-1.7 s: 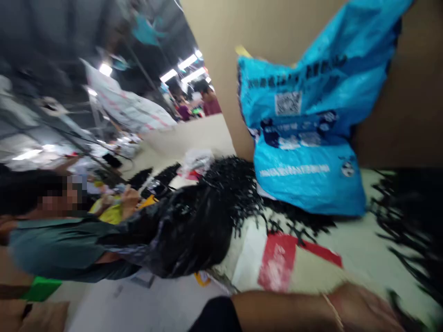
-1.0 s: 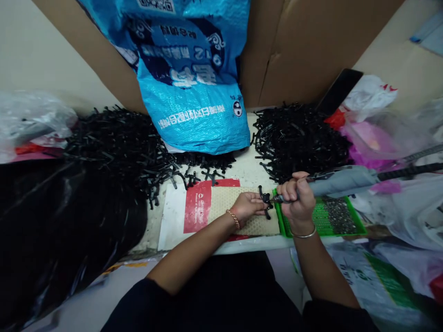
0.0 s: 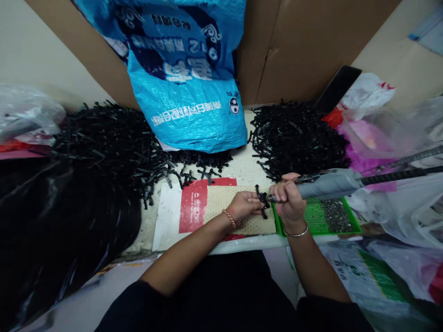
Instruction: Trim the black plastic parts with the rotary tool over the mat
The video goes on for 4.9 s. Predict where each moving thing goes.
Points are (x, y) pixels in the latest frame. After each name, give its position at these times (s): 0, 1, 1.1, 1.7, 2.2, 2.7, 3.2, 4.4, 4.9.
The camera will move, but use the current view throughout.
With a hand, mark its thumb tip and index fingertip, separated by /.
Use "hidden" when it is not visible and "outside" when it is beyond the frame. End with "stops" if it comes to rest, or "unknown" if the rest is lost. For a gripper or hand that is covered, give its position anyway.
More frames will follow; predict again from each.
grey corded rotary tool: (316, 186) (303, 180) (308, 180) (323, 179) (333, 186) (311, 182) (313, 185) (308, 189) (319, 189)
right hand: (289, 182)/(286, 179) (273, 185)/(271, 182) (278, 184)/(276, 181) (325, 196)/(308, 168) (338, 196)/(323, 167) (289, 195)/(293, 169) (285, 179)/(283, 178) (278, 185)/(279, 181) (291, 184)/(290, 180)

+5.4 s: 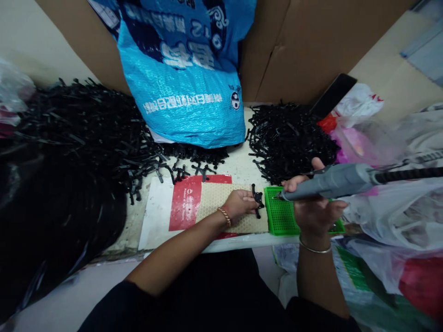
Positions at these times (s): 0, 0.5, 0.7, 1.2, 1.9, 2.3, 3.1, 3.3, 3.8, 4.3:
grey corded rotary tool: (327, 183) (344, 195) (341, 195) (356, 196) (341, 187) (342, 194) (325, 166) (325, 166) (330, 181) (334, 201)
right hand: (336, 199)/(310, 166) (367, 206)/(320, 179) (360, 203)/(323, 180) (329, 185)/(326, 177) (285, 202)/(279, 192) (283, 209)/(276, 199) (286, 217)/(280, 204) (290, 220)/(283, 207) (308, 179)/(320, 156) (325, 192)/(315, 190)

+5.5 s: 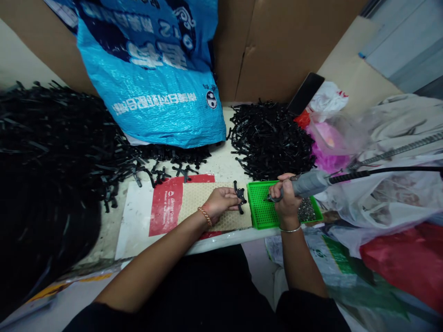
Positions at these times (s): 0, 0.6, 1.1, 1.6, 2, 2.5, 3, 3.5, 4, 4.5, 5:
grey corded rotary tool: (300, 186) (298, 187) (311, 189) (297, 184) (294, 186) (293, 188) (292, 188) (293, 188) (293, 188) (288, 189) (288, 189)
right hand: (285, 180)/(282, 180) (282, 181)/(280, 180) (295, 180)/(290, 175) (281, 176)/(272, 176) (278, 179)/(270, 177) (274, 182)/(268, 180) (271, 183)/(266, 180) (273, 183)/(267, 180) (272, 184)/(267, 181) (269, 183)/(264, 180) (268, 184)/(263, 180)

